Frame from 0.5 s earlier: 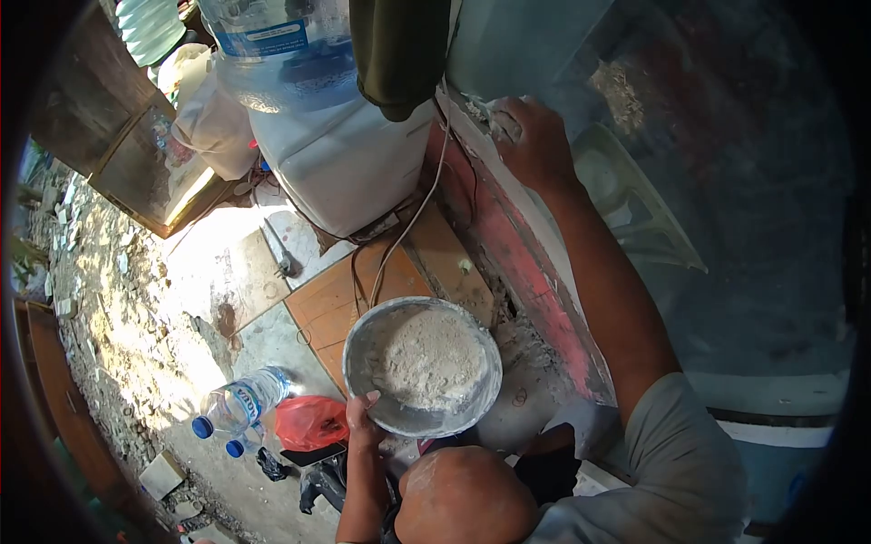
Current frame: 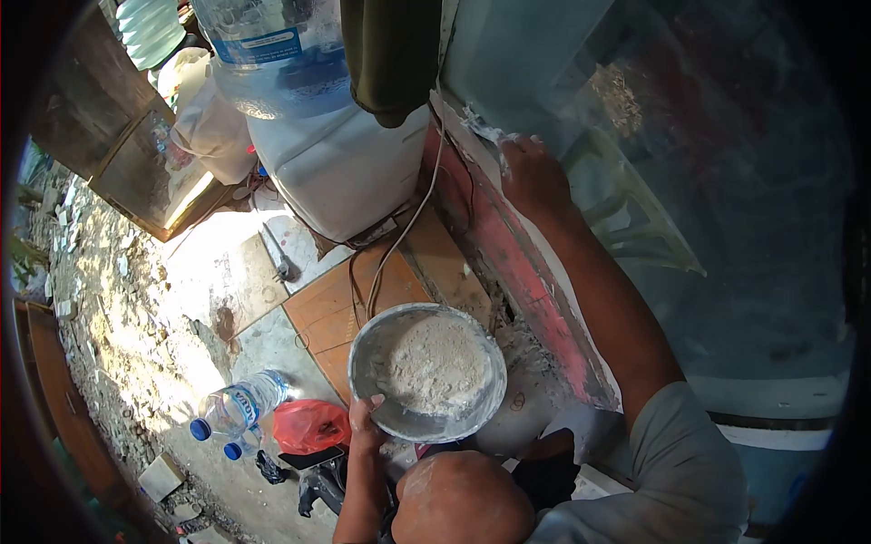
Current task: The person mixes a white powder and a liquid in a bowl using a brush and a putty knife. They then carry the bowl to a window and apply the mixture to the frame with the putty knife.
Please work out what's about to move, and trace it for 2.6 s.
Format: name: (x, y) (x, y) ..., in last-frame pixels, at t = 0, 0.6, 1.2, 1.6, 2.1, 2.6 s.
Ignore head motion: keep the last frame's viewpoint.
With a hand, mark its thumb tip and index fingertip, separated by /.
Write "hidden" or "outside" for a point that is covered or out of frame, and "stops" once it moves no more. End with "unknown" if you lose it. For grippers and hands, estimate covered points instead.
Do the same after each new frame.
putty knife: (491, 135) (507, 156) (503, 148) (504, 159) (492, 145) (484, 128)
left hand: (374, 405)/(378, 389) (381, 402)/(380, 382) (389, 401)/(382, 388) (388, 404)/(376, 391) (389, 404)/(380, 393) (397, 406)/(381, 393)
right hand: (507, 162)/(502, 143) (523, 195)/(520, 170) (522, 190)/(519, 164) (519, 192)/(515, 169) (510, 177)/(505, 154) (499, 159)/(496, 137)

